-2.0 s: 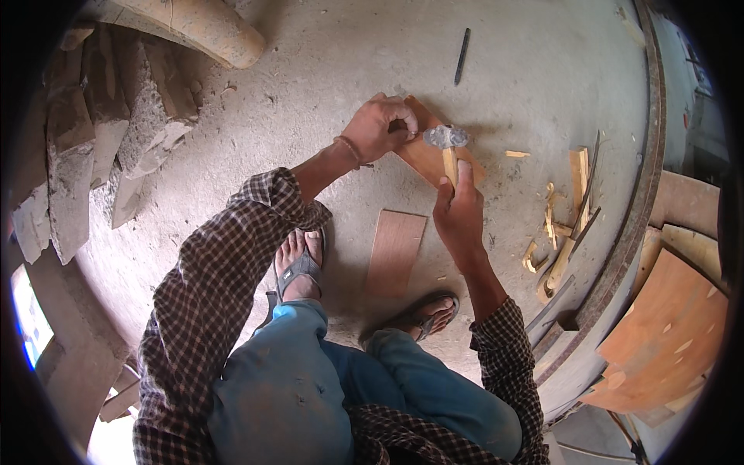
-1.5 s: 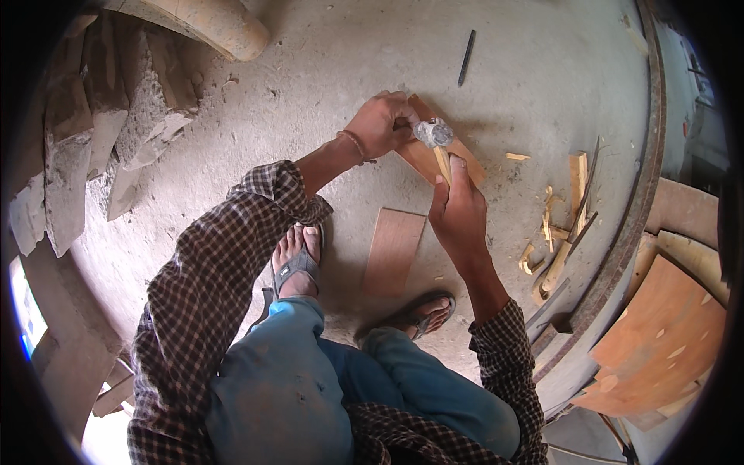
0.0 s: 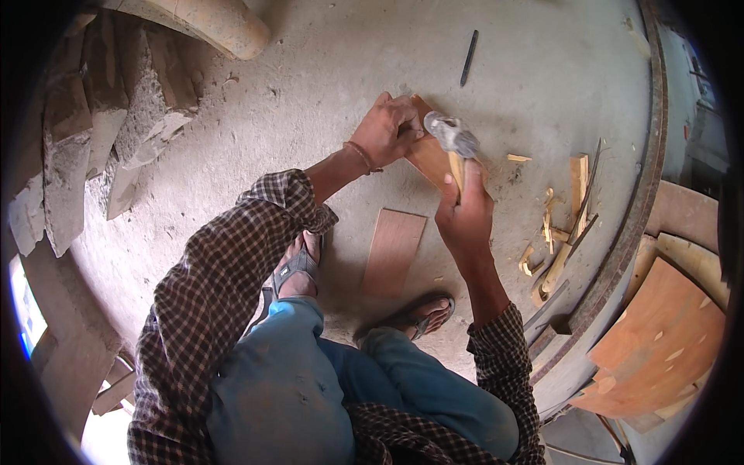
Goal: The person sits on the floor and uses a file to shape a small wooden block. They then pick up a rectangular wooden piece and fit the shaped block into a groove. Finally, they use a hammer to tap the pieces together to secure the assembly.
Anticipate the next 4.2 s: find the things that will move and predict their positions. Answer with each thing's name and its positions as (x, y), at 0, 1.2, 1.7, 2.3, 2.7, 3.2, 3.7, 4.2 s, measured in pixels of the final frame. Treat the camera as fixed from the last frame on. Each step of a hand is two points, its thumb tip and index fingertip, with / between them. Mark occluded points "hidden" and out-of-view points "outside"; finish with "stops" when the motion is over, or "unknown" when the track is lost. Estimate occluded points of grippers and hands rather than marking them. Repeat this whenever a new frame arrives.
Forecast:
hammer with wooden handle: (455, 155) (457, 155) (474, 177) (451, 146) (455, 155) (435, 145) (436, 174) (436, 272)
left hand: (409, 133)/(409, 132) (392, 127)/(403, 107) (391, 128)/(402, 110) (394, 124)/(406, 109) (392, 123)/(405, 108) (394, 124)/(406, 110) (393, 122)/(400, 109) (396, 122)/(396, 110)
right hand: (450, 177)/(459, 155) (451, 179)/(461, 160) (454, 179)/(464, 165) (444, 171)/(454, 157) (445, 171)/(454, 160) (437, 171)/(447, 155) (437, 206)/(451, 189) (475, 256)/(484, 250)

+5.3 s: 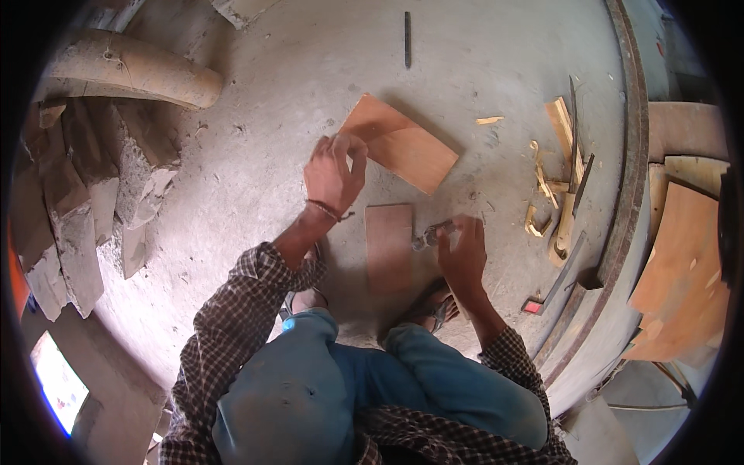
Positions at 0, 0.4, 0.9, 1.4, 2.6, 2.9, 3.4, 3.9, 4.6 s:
hammer with wooden handle: (439, 238) (448, 229) (410, 134) (404, 135) (407, 131) (403, 131) (408, 130) (425, 124) (473, 153)
left hand: (365, 151)/(362, 150) (358, 128)/(354, 129) (363, 127)/(361, 126) (363, 127)/(350, 121) (368, 127)/(358, 123) (369, 126)/(356, 120) (370, 127)/(357, 122) (368, 129)/(354, 123) (365, 124)/(353, 117)
right hand: (438, 227)/(451, 214) (444, 243)/(446, 232) (407, 156)/(412, 145) (406, 156)/(413, 143) (410, 153)/(417, 135) (405, 152)/(413, 134) (407, 150)/(414, 136) (412, 146)/(417, 127) (447, 164)/(461, 167)

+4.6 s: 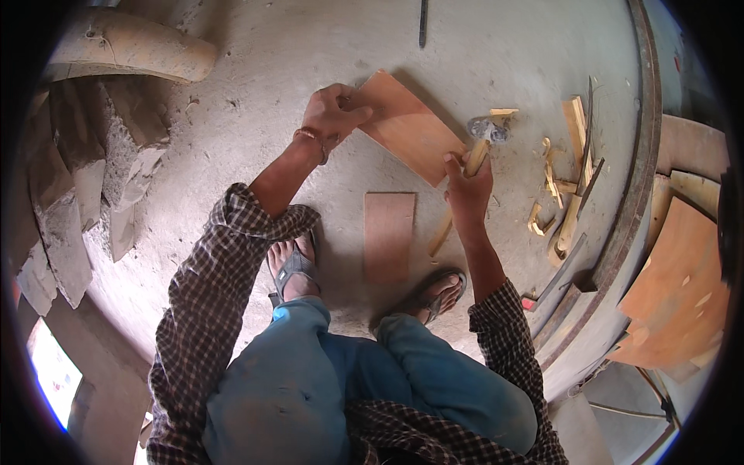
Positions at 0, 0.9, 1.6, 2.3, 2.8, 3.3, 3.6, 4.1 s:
hammer with wooden handle: (480, 146) (458, 172) (466, 135) (445, 122) (415, 100) (422, 97) (449, 135) (424, 132)
orange-brown rectangular plywood piece: (407, 126) (390, 123) (396, 102) (397, 102) (396, 100) (400, 100) stops
small metal nail: hidden (385, 150) hidden hidden hidden hidden (391, 122) (391, 122)
left hand: (367, 108)/(354, 99) (375, 156)/(373, 154) (373, 134)/(374, 135) (380, 130)/(374, 128) (381, 128)/(376, 130) (384, 128)/(367, 121) stops
right hand: (452, 156)/(467, 160) (425, 165)/(441, 170) (433, 144)/(446, 149) (412, 140)/(432, 137) (395, 121)/(417, 117) (399, 119)/(417, 116) (435, 149)/(441, 152) (423, 153)/(431, 146)

